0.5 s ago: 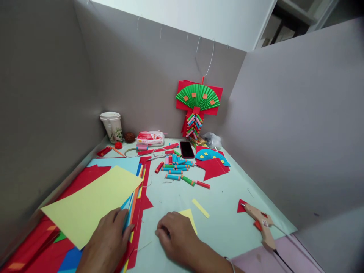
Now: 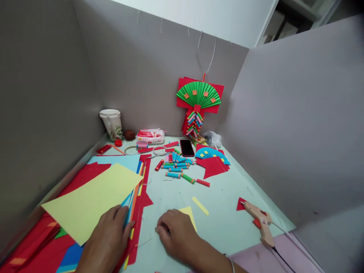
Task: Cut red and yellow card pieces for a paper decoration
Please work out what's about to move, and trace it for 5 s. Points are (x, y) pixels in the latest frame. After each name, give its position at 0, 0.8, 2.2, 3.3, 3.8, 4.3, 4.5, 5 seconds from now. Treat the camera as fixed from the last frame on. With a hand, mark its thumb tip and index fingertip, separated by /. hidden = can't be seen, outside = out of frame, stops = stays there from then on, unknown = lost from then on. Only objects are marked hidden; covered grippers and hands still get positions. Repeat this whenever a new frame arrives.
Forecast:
right hand: (160, 230)/(159, 230) (173, 154)/(174, 151) (170, 154)/(171, 151) (171, 158)/(172, 155) (169, 159)/(171, 157) (165, 159)/(168, 157) (166, 160)/(169, 158) (157, 168)/(159, 165)

